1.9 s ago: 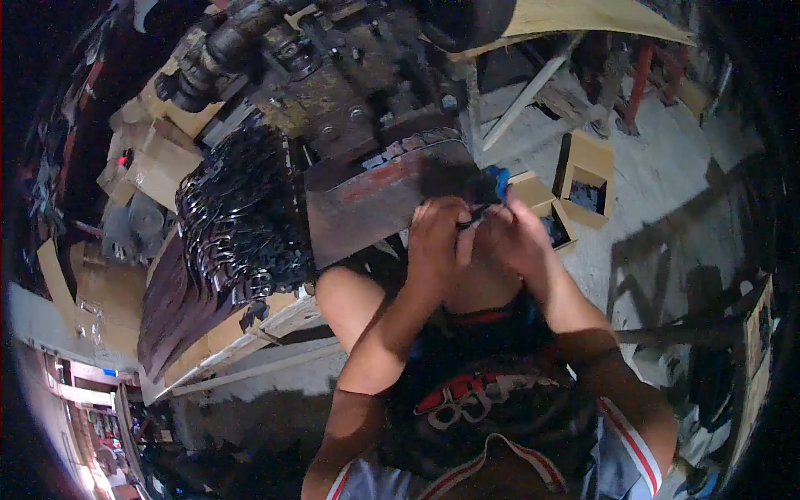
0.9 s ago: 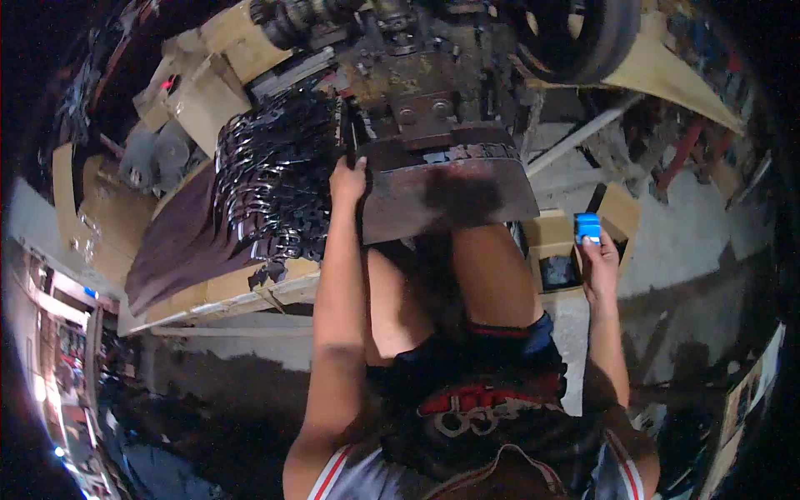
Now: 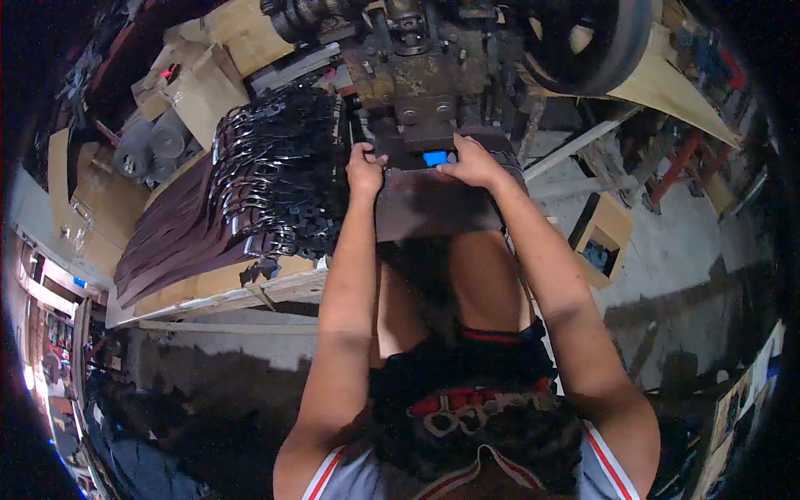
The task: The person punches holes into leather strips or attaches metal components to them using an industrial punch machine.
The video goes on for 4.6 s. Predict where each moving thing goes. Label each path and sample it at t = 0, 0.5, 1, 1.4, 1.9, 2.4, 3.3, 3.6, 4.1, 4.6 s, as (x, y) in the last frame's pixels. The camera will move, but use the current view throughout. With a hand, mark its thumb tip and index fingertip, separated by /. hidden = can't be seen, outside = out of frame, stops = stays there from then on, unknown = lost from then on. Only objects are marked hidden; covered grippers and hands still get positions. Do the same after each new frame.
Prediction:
right hand: (442, 167)/(445, 138) (444, 168)/(449, 140) (445, 166)/(446, 141) (443, 169)/(449, 135) (468, 167)/(474, 130) (454, 165)/(459, 127) (450, 167)/(454, 132) (463, 161)/(467, 123) (479, 271)/(472, 245) (480, 264)/(474, 242)

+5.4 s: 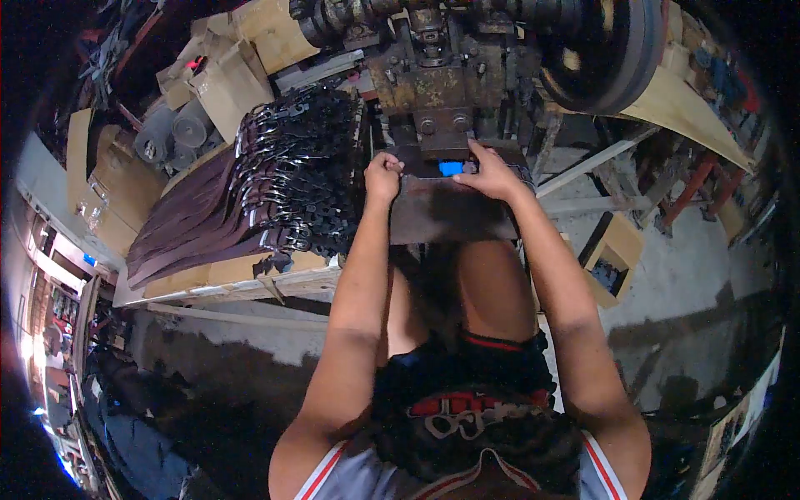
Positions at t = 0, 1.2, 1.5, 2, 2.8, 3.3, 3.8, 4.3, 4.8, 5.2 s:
blue cutting die: (451, 167) (539, 225) (540, 233) (516, 208) (451, 169) (454, 168) (456, 168) (449, 168) stops
left hand: (400, 165)/(395, 164) (523, 242)/(527, 211) (526, 245)/(528, 220) (396, 177)/(388, 167) (420, 160)/(414, 149) (418, 158)/(415, 148) (417, 158)/(415, 149) (413, 157)/(407, 150) stops
right hand: (467, 173)/(470, 146) (553, 231)/(523, 224) (551, 237)/(526, 230) (514, 220)/(522, 198) (458, 178)/(461, 145) (462, 177)/(467, 146) (467, 176)/(465, 148) (460, 177)/(465, 138) (456, 177)/(466, 141) (465, 170)/(472, 137)

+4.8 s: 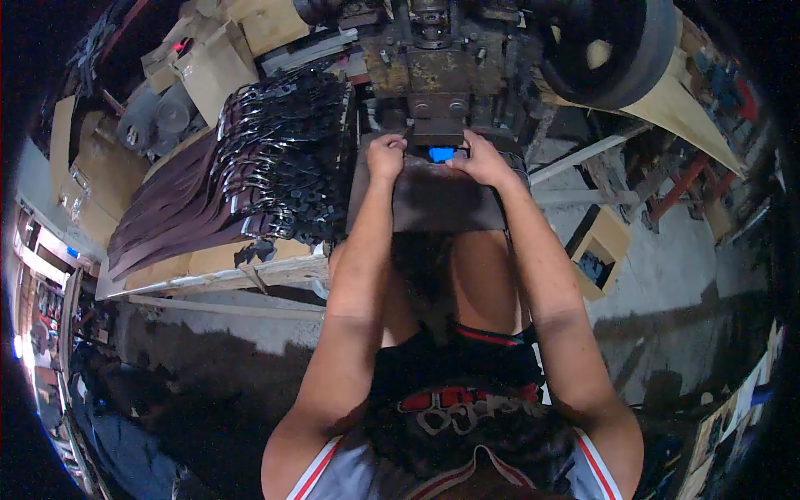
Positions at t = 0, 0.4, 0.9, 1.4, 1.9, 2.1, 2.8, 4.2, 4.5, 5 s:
blue cutting die: (441, 154) (441, 154) (441, 154) (441, 154) (441, 154) (441, 154) (441, 154) (526, 185) (485, 200) (478, 199)
left hand: (404, 142)/(399, 138) (401, 143)/(400, 140) (405, 143)/(400, 140) (403, 144)/(400, 139) (404, 143)/(400, 141) (403, 142)/(398, 140) (404, 142)/(399, 141) (415, 142)/(403, 127) (438, 162)/(439, 144) (440, 153)/(440, 141)
right hand: (448, 164)/(459, 127) (458, 157)/(465, 123) (450, 165)/(458, 126) (448, 163)/(457, 126) (461, 163)/(468, 121) (469, 151)/(479, 117) (468, 256)/(465, 239) (526, 194)/(521, 183) (484, 217)/(491, 189) (462, 161)/(467, 147)

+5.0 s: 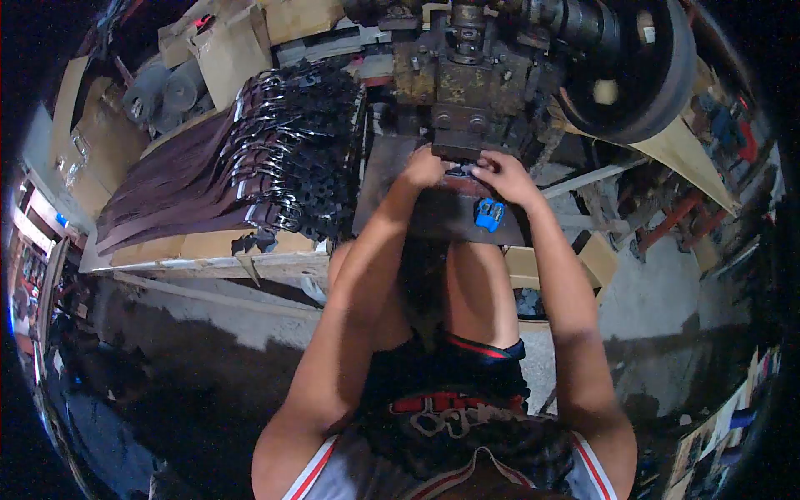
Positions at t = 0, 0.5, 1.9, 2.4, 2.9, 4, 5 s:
small dark leather cutout: hidden hidden (510, 218) (508, 230) (496, 246) (483, 255) (461, 254)
left hand: (451, 165)/(452, 153) (443, 173)/(441, 140) (483, 208)/(488, 205) (492, 237)/(493, 219) (483, 247)/(484, 239) (484, 252)/(489, 233) (464, 257)/(464, 223)
right hand: (474, 175)/(480, 163) (458, 163)/(453, 148) (518, 215)/(520, 209) (509, 241)/(518, 237) (508, 244)/(508, 227) (496, 260)/(493, 261) (477, 262)/(474, 259)

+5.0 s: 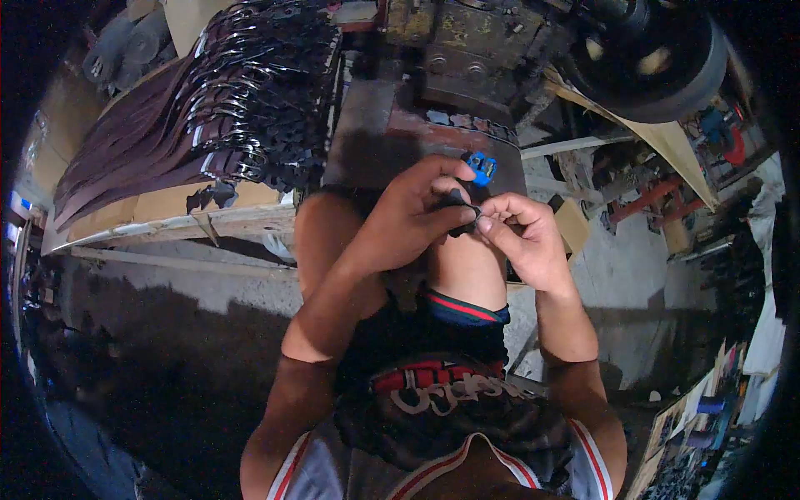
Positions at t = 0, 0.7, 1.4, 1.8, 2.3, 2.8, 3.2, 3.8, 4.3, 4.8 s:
blue cutting die: (480, 167) (480, 167) (480, 167) (479, 169) (487, 196) (596, 252) (603, 290) (570, 228) (490, 110) (445, 114)
small dark leather cutout: (461, 212) (312, 189) (193, 201) (187, 204) (180, 207) stops
small dark leather cutout: hidden hidden hidden hidden (485, 205) (544, 253) hidden hidden hidden hidden
left hand: (467, 216)/(470, 177) (318, 195)/(316, 179) (176, 193)/(165, 190) (237, 192)/(225, 180) (471, 215)/(478, 187) (543, 260)/(543, 244) (543, 228)/(537, 216) (410, 91)/(401, 93) (415, 105)/(415, 91) (416, 108)/(420, 96)
right hand: (481, 223)/(478, 219) (515, 220)/(510, 222) (526, 224)/(541, 196) (490, 170)/(484, 156) (513, 204)/(482, 186) (608, 263)/(596, 254) (614, 296)/(605, 288) (572, 234)/(577, 224) (490, 120)/(502, 99) (455, 124)/(464, 99)

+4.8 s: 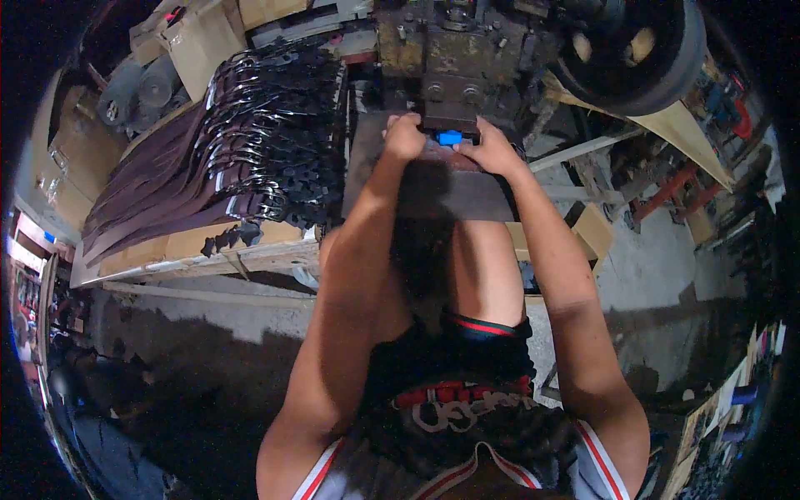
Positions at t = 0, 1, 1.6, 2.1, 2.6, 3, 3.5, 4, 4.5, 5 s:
left hand: (421, 135)/(424, 123) (419, 124)/(422, 114) (419, 121)/(424, 113) (427, 128)/(427, 117) (417, 119)/(423, 113) (416, 119)/(421, 115) (403, 121)/(402, 115) (405, 123)/(404, 120) (424, 143)/(421, 136) (404, 135)/(406, 130)
right hand: (459, 148)/(465, 121) (457, 146)/(461, 115) (451, 144)/(455, 127) (456, 143)/(453, 123) (454, 145)/(452, 125) (452, 144)/(452, 125) (445, 145)/(447, 130) (453, 142)/(459, 128) stops

